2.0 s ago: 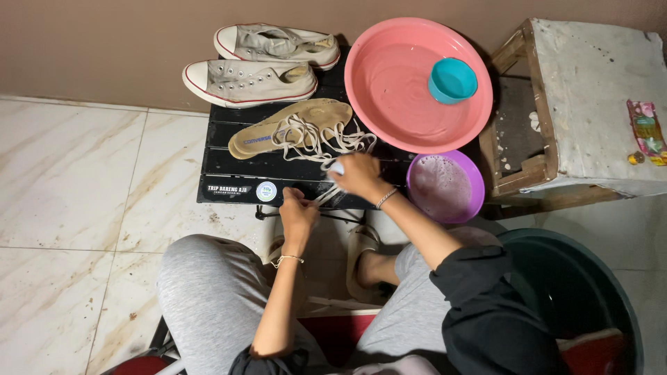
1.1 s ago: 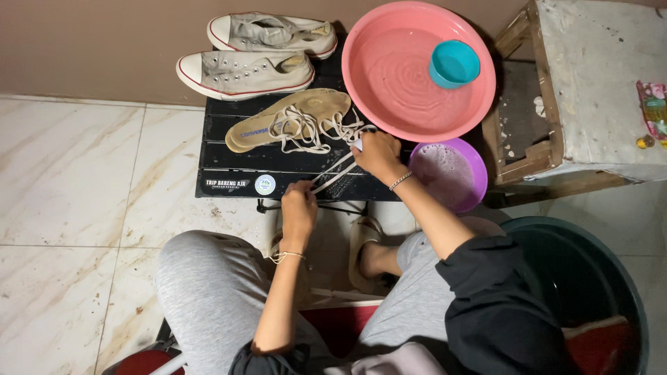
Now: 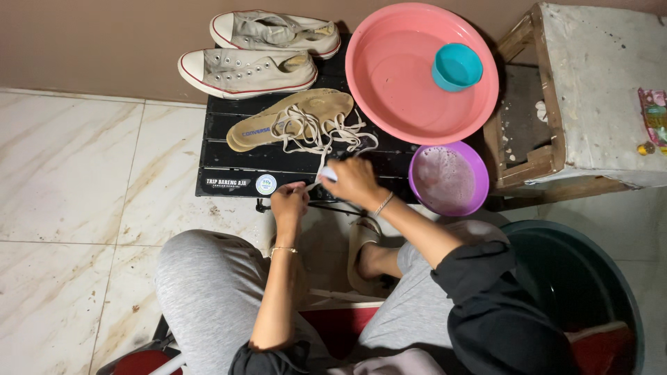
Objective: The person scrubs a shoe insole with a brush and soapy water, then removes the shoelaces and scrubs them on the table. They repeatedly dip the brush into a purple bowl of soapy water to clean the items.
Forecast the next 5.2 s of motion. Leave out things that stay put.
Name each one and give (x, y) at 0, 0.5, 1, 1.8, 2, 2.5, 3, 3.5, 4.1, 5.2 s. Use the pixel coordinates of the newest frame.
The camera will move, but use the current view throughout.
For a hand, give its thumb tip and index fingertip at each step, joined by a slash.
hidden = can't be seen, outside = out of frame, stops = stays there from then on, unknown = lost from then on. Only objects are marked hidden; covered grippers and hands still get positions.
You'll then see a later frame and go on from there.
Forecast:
small white scrub brush: (332, 174) (352, 146) (324, 181) (365, 160) (387, 146) (432, 176) (355, 145) (319, 179) (347, 149) (353, 142)
off-white shoelace: (331, 151) (331, 162) (339, 145) (320, 166) (338, 158) (342, 153) (333, 169) (332, 149) (330, 171) (329, 168)
left hand: (300, 188)/(305, 186) (306, 192)/(306, 189) (314, 196)/(310, 195) (277, 179)/(274, 174) (315, 181)/(304, 166) (328, 178)/(329, 173) (306, 189)/(311, 188) (304, 193)/(309, 192) (298, 193)/(304, 190) (302, 195)/(306, 196)
right hand: (321, 179)/(333, 175) (343, 150)/(353, 147) (315, 189)/(321, 183) (347, 146)/(358, 143) (369, 132)/(384, 133) (410, 158)/(425, 158) (346, 151)/(355, 144) (309, 185)/(317, 177) (341, 155)/(349, 148) (346, 147)/(354, 141)

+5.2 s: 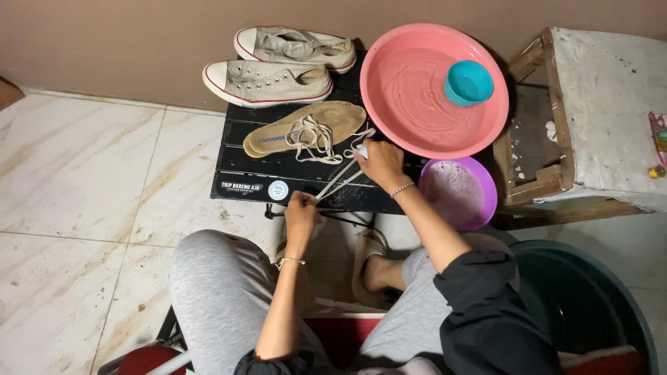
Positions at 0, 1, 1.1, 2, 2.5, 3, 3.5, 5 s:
small white scrub brush: (365, 153) (366, 158) (366, 151) (367, 156) (375, 179) (451, 196) (396, 161) (342, 182)
off-white shoelace: (340, 177) (348, 181) (351, 178) (336, 180) (344, 178) (349, 171) (349, 173) (318, 175)
left hand: (312, 202)/(316, 203) (332, 196)/(332, 199) (334, 189)/(338, 201) (308, 193)/(314, 201) (310, 169)/(320, 182) (320, 175)/(319, 158) (350, 185)/(349, 183) (324, 189)/(325, 190)
right hand: (357, 157)/(365, 152) (357, 163)/(367, 158) (355, 151)/(368, 148) (360, 160)/(367, 152) (361, 175)/(369, 169) (433, 187)/(447, 177) (383, 159)/(391, 155) (333, 185)/(338, 180)

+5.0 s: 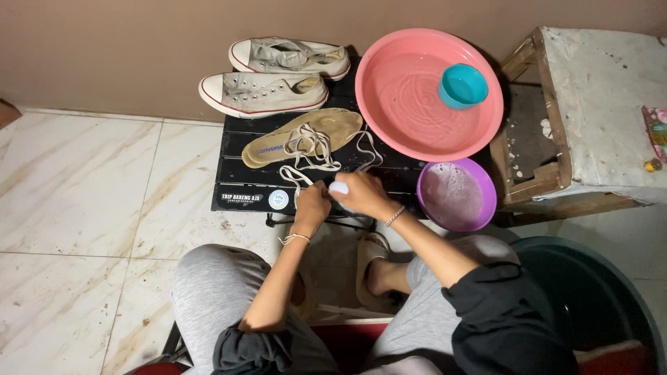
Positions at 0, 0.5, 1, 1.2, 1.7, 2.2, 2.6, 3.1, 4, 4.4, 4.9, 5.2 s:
small white scrub brush: (342, 190) (365, 166) (349, 173) (355, 170) (366, 190) (358, 185) (363, 170) (356, 173) (342, 185) (348, 181) (368, 163) (349, 179)
off-white shoelace: (318, 183) (334, 188) (328, 190) (329, 188) (325, 193) (310, 187) (327, 194) (325, 193) (314, 194) (324, 197) (330, 194) (325, 197)
left hand: (324, 198)/(326, 198) (319, 197)/(321, 198) (317, 197)/(320, 197) (316, 195)/(318, 194) (314, 181)/(315, 170) (338, 201)/(331, 196) (330, 200)/(328, 197) (327, 201)/(324, 197) (317, 203)/(320, 203) stops
right hand: (333, 193)/(337, 188) (356, 170)/(364, 164) (342, 179)/(347, 173) (347, 177)/(351, 171) (349, 182)/(355, 178) (345, 183)/(352, 180) (357, 173)/(364, 170) (347, 179)/(353, 174) (333, 189)/(339, 186) (340, 184)/(345, 181) (360, 165)/(367, 162) (342, 182)/(346, 177)

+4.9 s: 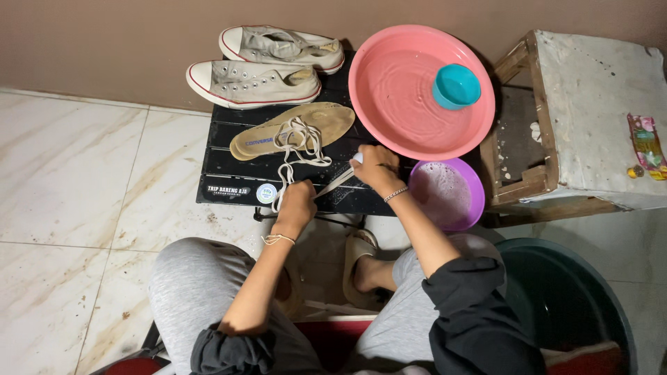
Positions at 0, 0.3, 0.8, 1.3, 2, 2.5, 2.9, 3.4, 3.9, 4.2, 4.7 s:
small white scrub brush: (361, 159) (341, 176) (364, 157) (368, 167) (430, 195) (366, 158) (344, 161) (329, 186) (354, 157) (346, 164) (333, 178)
off-white shoelace: (321, 190) (316, 192) (321, 191) (322, 189) (317, 180) (316, 187) (314, 188) (304, 184) (316, 187) (315, 187) (304, 180)
left hand: (307, 203)/(312, 197) (307, 202)/(311, 197) (308, 204)/(313, 199) (305, 200)/(309, 195) (311, 180)/(311, 180) (313, 197)/(320, 205) (314, 198)/(314, 198) (308, 192)/(309, 194) (319, 197)/(322, 196) (315, 194)/(314, 194) (314, 203)/(306, 191)
right hand: (353, 162)/(360, 158) (334, 178)/(338, 173) (358, 161)/(363, 154) (362, 170)/(368, 164) (420, 186)/(432, 189) (363, 169)/(368, 163) (337, 168)/(341, 163) (322, 191)/(323, 188) (347, 163)/(351, 157) (340, 170)/(343, 163) (323, 185)/(326, 180)

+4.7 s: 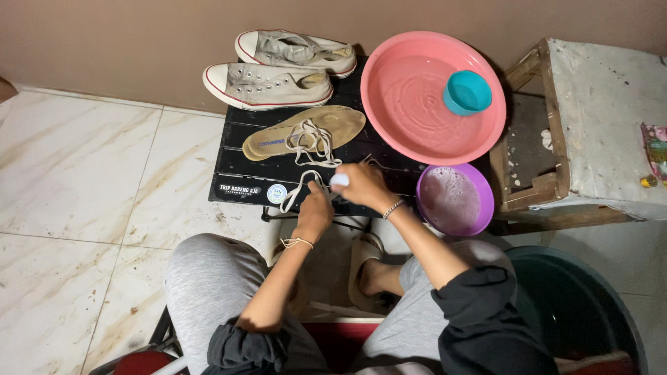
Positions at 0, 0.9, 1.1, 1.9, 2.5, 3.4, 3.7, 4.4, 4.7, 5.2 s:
small white scrub brush: (343, 181) (362, 164) (337, 191) (338, 186) (369, 162) (371, 168) (421, 184) (352, 176) (362, 167) (340, 191)
off-white shoelace: (314, 182) (325, 190) (315, 182) (314, 184) (324, 188) (316, 187) (354, 180) (343, 198) (342, 192) (364, 173)
left hand: (323, 205)/(315, 194) (321, 208)/(312, 191) (325, 206)/(315, 193) (323, 208)/(314, 194) (306, 202)/(295, 189) (295, 196)/(286, 185) (357, 181)/(361, 178) (339, 190)/(333, 188) (328, 202)/(320, 191) (324, 195)/(322, 188)
right hand: (333, 188)/(336, 183) (355, 168)/(360, 164) (329, 195)/(329, 190) (329, 190)/(332, 187) (362, 166)/(368, 162) (363, 172)/(370, 166) (405, 171)/(419, 168) (346, 181)/(352, 174) (355, 170)/(363, 163) (332, 193)/(336, 187)

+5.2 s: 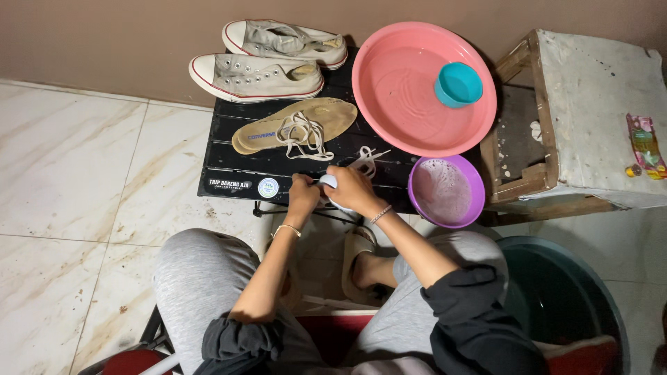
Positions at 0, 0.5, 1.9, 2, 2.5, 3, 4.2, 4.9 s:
small white scrub brush: (332, 184) (357, 161) (366, 156) (351, 167) (347, 173) (362, 156) (356, 174) (366, 171)
off-white shoelace: (356, 167) (336, 180) (333, 174) (325, 173) (330, 180) (340, 177) (313, 175) (318, 163)
left hand: (316, 190)/(314, 183) (323, 190)/(317, 184) (334, 209)/(333, 173) (331, 208)/(334, 171) (316, 197)/(320, 173) (318, 203)/(316, 182) (276, 178)/(277, 183) (280, 166)/(280, 166)
right hand: (324, 187)/(328, 181) (350, 166)/(356, 160) (355, 143)/(364, 140) (338, 155)/(345, 151) (335, 167)/(343, 163) (353, 157)/(363, 154) (346, 161)/(354, 158) (355, 158)/(365, 154)

